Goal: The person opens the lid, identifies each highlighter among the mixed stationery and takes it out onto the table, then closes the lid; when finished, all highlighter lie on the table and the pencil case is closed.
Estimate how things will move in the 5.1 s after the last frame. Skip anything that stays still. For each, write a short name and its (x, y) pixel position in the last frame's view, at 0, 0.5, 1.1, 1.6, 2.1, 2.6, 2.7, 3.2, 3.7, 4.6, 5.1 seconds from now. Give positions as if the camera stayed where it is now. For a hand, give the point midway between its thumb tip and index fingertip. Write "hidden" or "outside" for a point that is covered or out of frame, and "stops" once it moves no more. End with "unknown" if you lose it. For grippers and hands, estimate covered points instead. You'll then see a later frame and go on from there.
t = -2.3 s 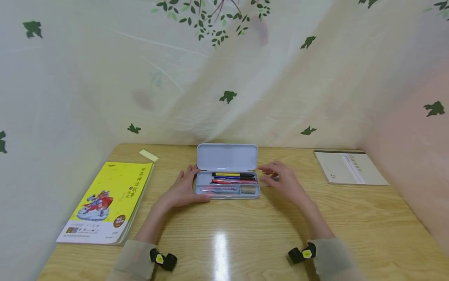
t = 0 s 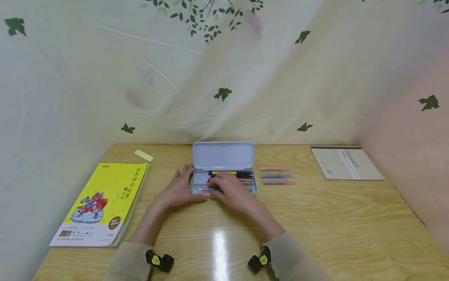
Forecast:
blue highlighter: (213, 187) (212, 188) (212, 189) (213, 188) (214, 183) (221, 184) (227, 184) (270, 184) (282, 184) (282, 189) (281, 190)
right hand: (210, 190) (212, 191) (214, 191) (214, 190) (214, 185) (224, 184) (231, 184) (268, 183) (282, 184) (282, 189) (283, 190)

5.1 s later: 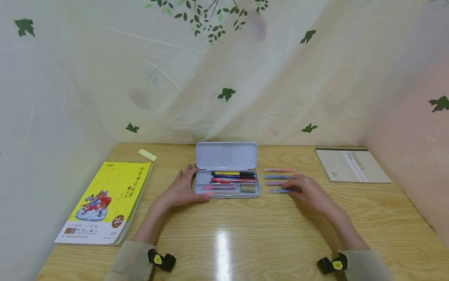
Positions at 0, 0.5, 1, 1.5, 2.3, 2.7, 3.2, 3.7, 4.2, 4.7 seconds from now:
right hand: (286, 191) (286, 191) (267, 180) (230, 180) (220, 193) stops

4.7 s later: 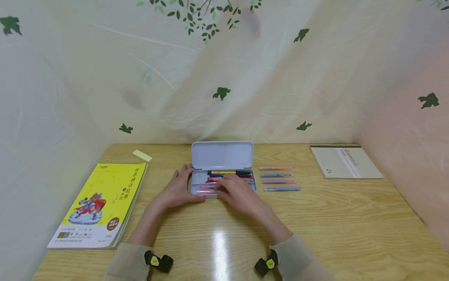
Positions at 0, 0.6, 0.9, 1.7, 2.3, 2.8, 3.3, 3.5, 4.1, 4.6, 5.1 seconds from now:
orange gradient highlighter: (214, 191) (224, 183) (254, 186) (282, 192) stops
right hand: (216, 192) (230, 185) (254, 187) (282, 192) (283, 195) (284, 196) (284, 196) (284, 196) (265, 177) (221, 181) (219, 187)

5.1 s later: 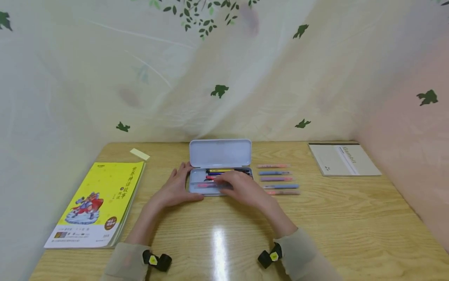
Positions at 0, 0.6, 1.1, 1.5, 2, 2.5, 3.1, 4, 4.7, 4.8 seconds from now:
pink and purple highlighter: (213, 186) (214, 189) (215, 191) (215, 192) (215, 191) (214, 191) (227, 179) (281, 187) (283, 195) (283, 196)
right hand: (217, 185) (220, 189) (219, 190) (220, 191) (220, 191) (220, 191) (235, 180) (287, 189) (288, 195) (288, 196)

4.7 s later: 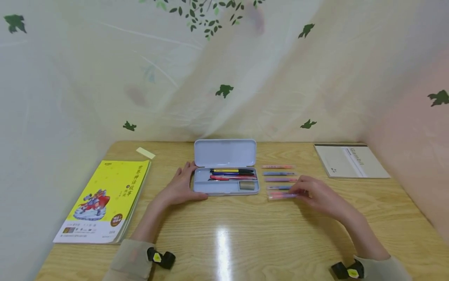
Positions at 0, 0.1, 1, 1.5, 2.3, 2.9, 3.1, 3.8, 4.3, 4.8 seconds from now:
right hand: (293, 196) (292, 197) (293, 200) (293, 201) (293, 201) (285, 183) (278, 157) (251, 136) (246, 141) (245, 153)

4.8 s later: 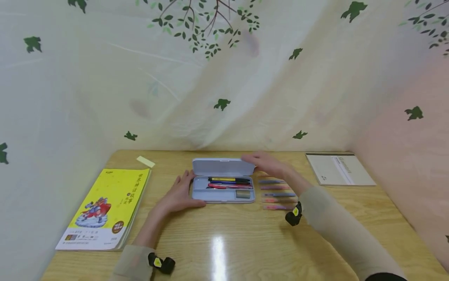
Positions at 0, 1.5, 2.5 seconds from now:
left hand: (202, 186) (219, 189) (218, 190)
right hand: (241, 161) (228, 190) (228, 191)

